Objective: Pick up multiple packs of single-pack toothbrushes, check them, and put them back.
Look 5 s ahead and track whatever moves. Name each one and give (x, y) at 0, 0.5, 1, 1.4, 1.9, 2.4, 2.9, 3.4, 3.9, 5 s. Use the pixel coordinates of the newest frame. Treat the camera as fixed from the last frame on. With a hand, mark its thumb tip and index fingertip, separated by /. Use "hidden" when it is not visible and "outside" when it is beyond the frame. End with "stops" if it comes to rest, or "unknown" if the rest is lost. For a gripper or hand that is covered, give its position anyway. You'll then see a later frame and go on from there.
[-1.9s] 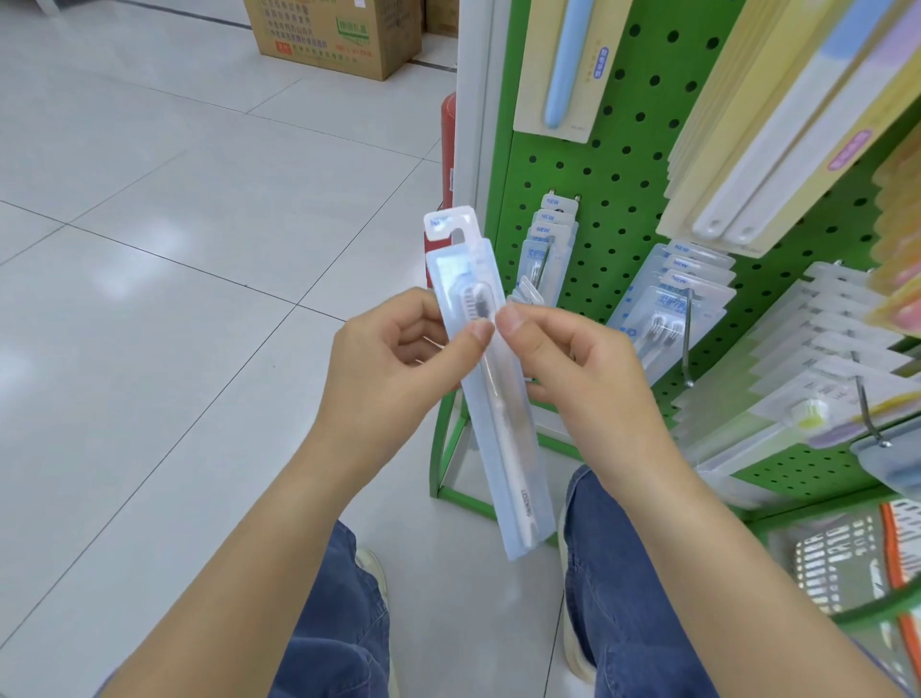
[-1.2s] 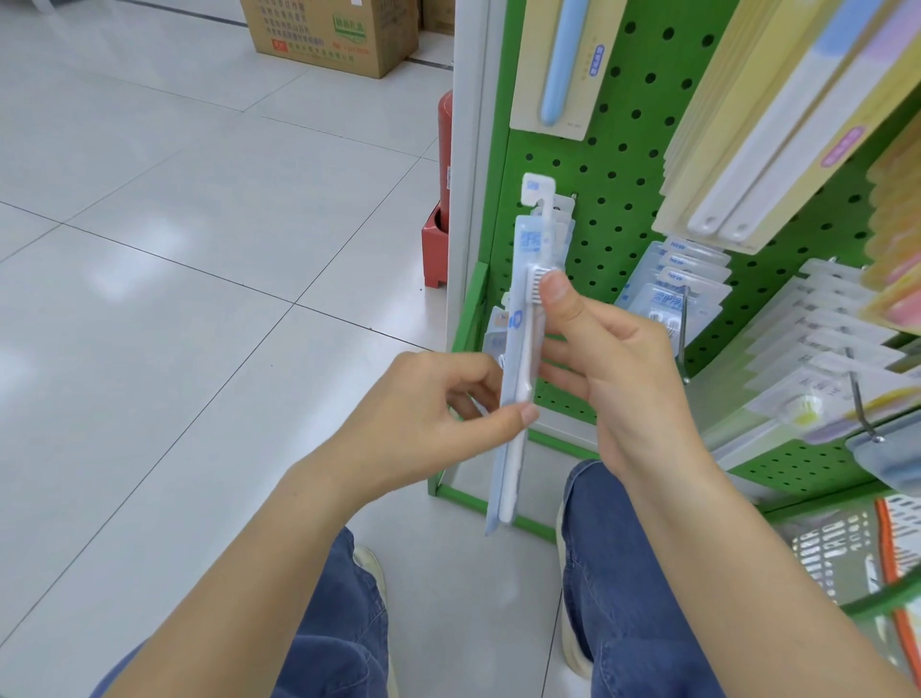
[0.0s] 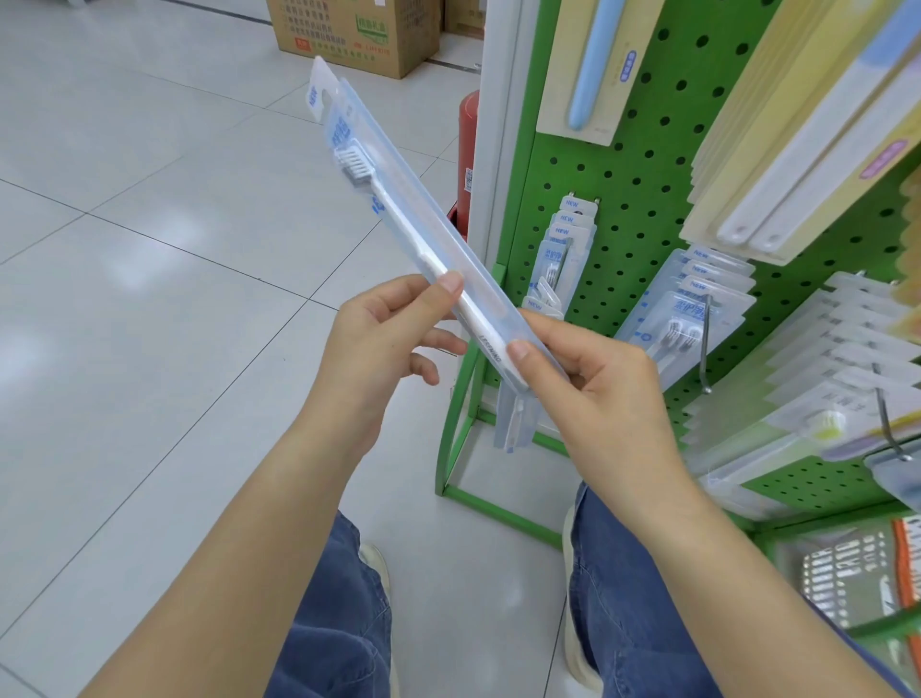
toothbrush pack, white handle: (432, 245) (457, 272) (446, 283) (470, 303) (439, 352) (465, 334) (552, 405) (618, 362) (579, 356) (555, 329)
left hand: (455, 279)/(471, 293) (482, 295)/(501, 279) (454, 297)/(478, 293) (480, 303)/(497, 312) (413, 246)/(445, 298) (421, 247)/(471, 248) (606, 426)/(562, 364) (516, 300)/(547, 273) (550, 311)/(557, 272) (561, 340)/(553, 254)
right hand: (511, 336)/(483, 306) (527, 355)/(493, 364) (486, 377)/(485, 358) (492, 374)/(481, 380) (482, 415)/(460, 406) (515, 397)/(482, 393) (625, 298)/(614, 271) (646, 294)/(614, 288) (603, 281)/(580, 282) (556, 283)/(559, 269)

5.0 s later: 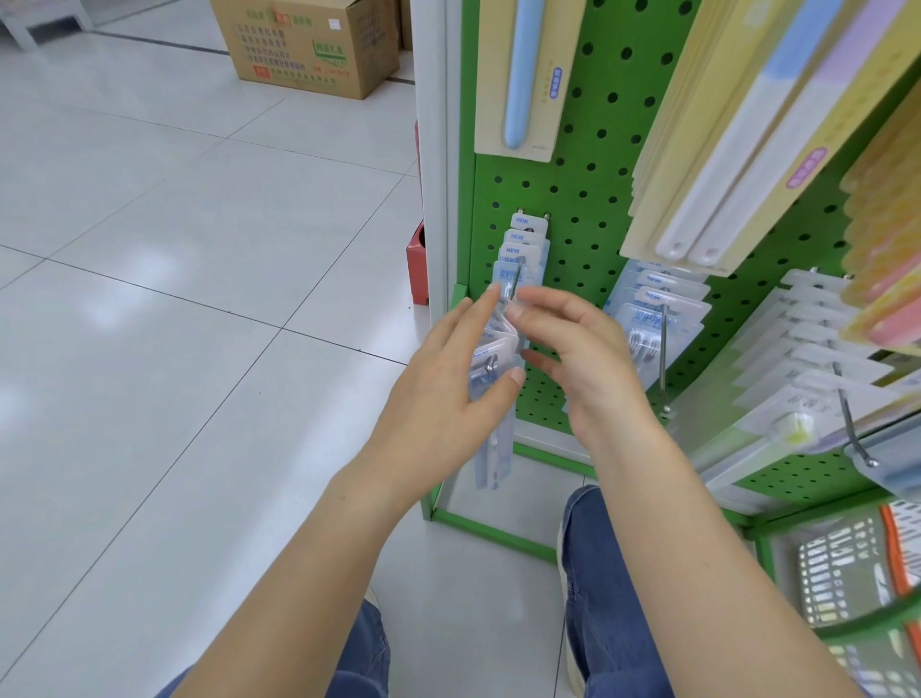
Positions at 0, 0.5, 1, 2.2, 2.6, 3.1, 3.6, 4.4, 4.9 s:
toothbrush pack, green-tipped handle: (511, 284) (511, 284) (517, 298) (508, 480) (494, 471) (476, 410) (473, 397) (467, 370) (470, 380)
left hand: (517, 366)/(501, 278) (515, 363)/(517, 281) (511, 361)/(528, 282) (436, 342)/(467, 321) (493, 390)/(488, 394) (397, 311)/(396, 311) (398, 309)/(415, 370) (452, 339)/(452, 398) (469, 363)/(445, 404)
right hand: (509, 307)/(510, 291) (532, 274)/(533, 241) (543, 261)/(544, 262) (535, 352)/(535, 343) (506, 310)/(501, 316) (454, 382)/(449, 351) (455, 375)/(433, 340) (502, 332)/(499, 311) (517, 311)/(520, 318)

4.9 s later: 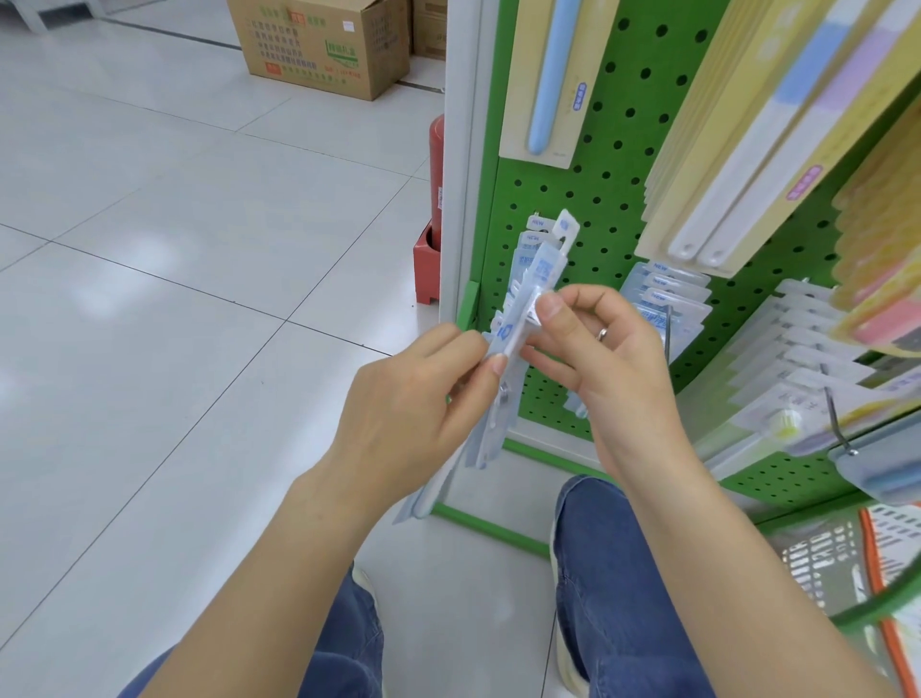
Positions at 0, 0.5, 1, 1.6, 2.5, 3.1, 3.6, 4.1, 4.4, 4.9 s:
toothbrush pack, green-tipped handle: (492, 363) (491, 310) (432, 291) (400, 270) (404, 264) (517, 365) (507, 416) (495, 449) (484, 415) (563, 406)
left hand: (495, 345)/(469, 383) (500, 348)/(495, 349) (446, 310)/(443, 298) (415, 280)/(428, 282) (442, 310)/(454, 287) (515, 428)/(530, 402) (464, 316)/(493, 314) (469, 323)/(504, 294) (519, 371)/(504, 310) (506, 313)/(531, 302)
right hand: (541, 300)/(541, 307) (566, 292)/(565, 285) (471, 361)/(470, 355) (462, 368)/(457, 350) (471, 383)/(464, 366) (526, 313)/(517, 319) (505, 341)/(497, 372) (483, 366)/(467, 404) (538, 318)/(520, 323) (622, 301)/(612, 335)

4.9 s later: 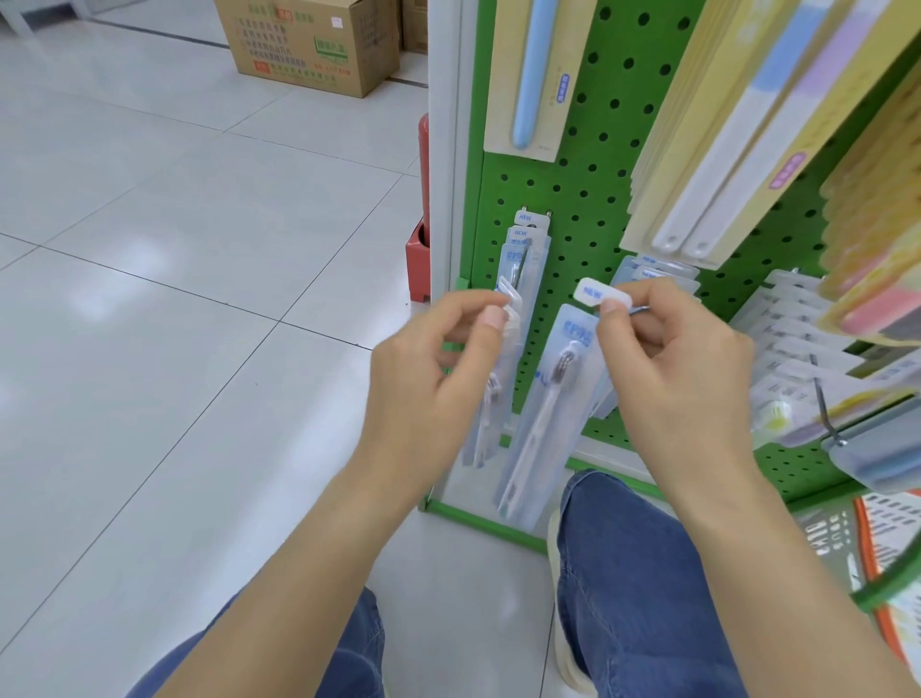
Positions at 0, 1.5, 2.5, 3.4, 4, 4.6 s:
toothbrush pack, green-tipped handle: (551, 403) (519, 333) hidden hidden hidden hidden
toothbrush pack, pink-tipped handle: (517, 265) (517, 265) (522, 281) (542, 362) (468, 400) (452, 359)
left hand: (491, 310)/(516, 298) (494, 248)/(520, 250) (500, 233)/(515, 249) (456, 256)/(481, 250) (480, 362)/(485, 343) (396, 268)/(374, 266)
right hand: (608, 295)/(599, 330) (518, 272)/(522, 277) (551, 245)/(542, 240) (581, 287)/(566, 280) (533, 290)/(514, 283) (444, 380)/(441, 366)

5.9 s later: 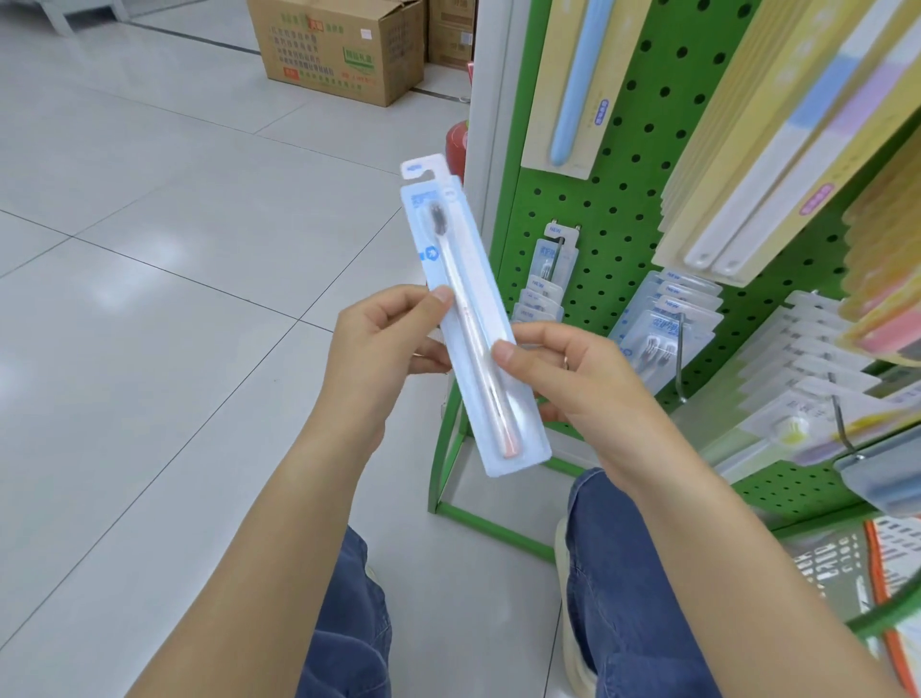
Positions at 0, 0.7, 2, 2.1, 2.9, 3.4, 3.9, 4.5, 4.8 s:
toothbrush pack, pink-tipped handle: (473, 319) (428, 304) (435, 341) (437, 346) (458, 387) (483, 411) (481, 396) (470, 386) (528, 417)
left hand: (445, 293)/(458, 308) (402, 258)/(452, 264) (435, 289)/(445, 289) (434, 287)/(450, 294) (407, 270)/(429, 283) (413, 264)/(453, 301) (393, 261)/(451, 291) (512, 321)/(486, 320) (585, 378)/(554, 359)
right hand: (491, 348)/(486, 339) (462, 383)/(430, 371) (490, 436)/(462, 412) (484, 443)/(463, 423) (477, 410)/(464, 415) (469, 385)/(462, 399) (480, 368)/(463, 393) (518, 342)/(493, 351) (597, 290)/(581, 301)

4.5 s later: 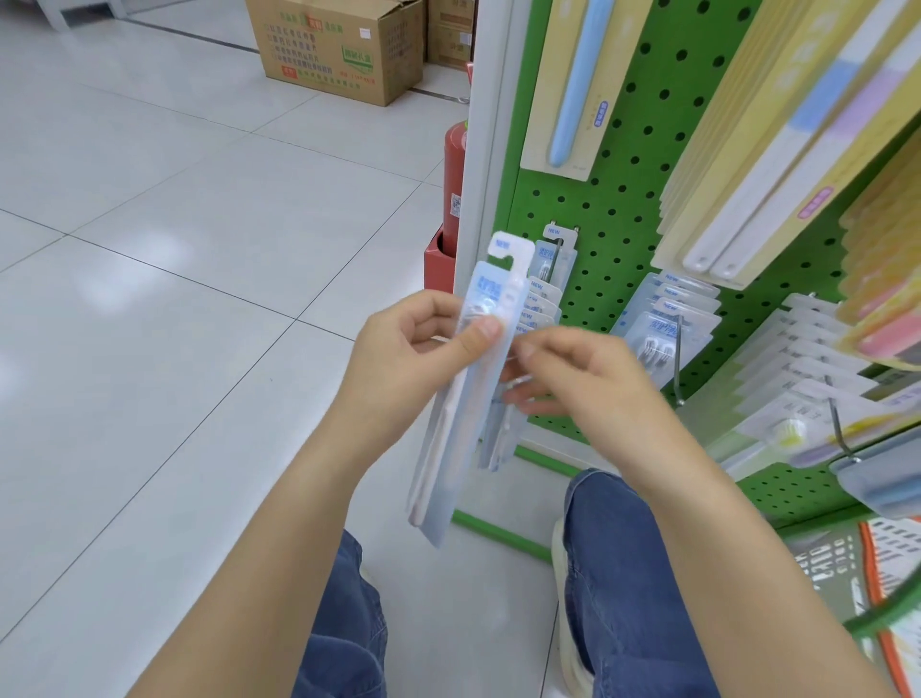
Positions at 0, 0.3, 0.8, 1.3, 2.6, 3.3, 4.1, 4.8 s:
toothbrush pack, pink-tipped handle: (469, 389) (527, 419) (612, 423) (586, 347) (550, 279) (550, 279) hidden hidden
toothbrush pack, blue-tipped handle: (551, 262) (551, 262) (551, 262) (551, 262) (547, 261) (565, 289) (577, 361) (508, 413)
left hand: (511, 323)/(485, 322) (584, 381)/(553, 361) (481, 273)/(502, 278) (544, 256)/(574, 278) (510, 244)/(554, 269) (516, 243)/(554, 267) (460, 280)/(491, 279) (534, 369)/(549, 371)
right hand: (517, 343)/(492, 353) (596, 292)/(580, 304) (630, 316)/(619, 339) (604, 286)/(604, 291) (571, 251)/(568, 242) (592, 262)/(585, 263) (613, 310)/(611, 259) (575, 288)/(564, 280)

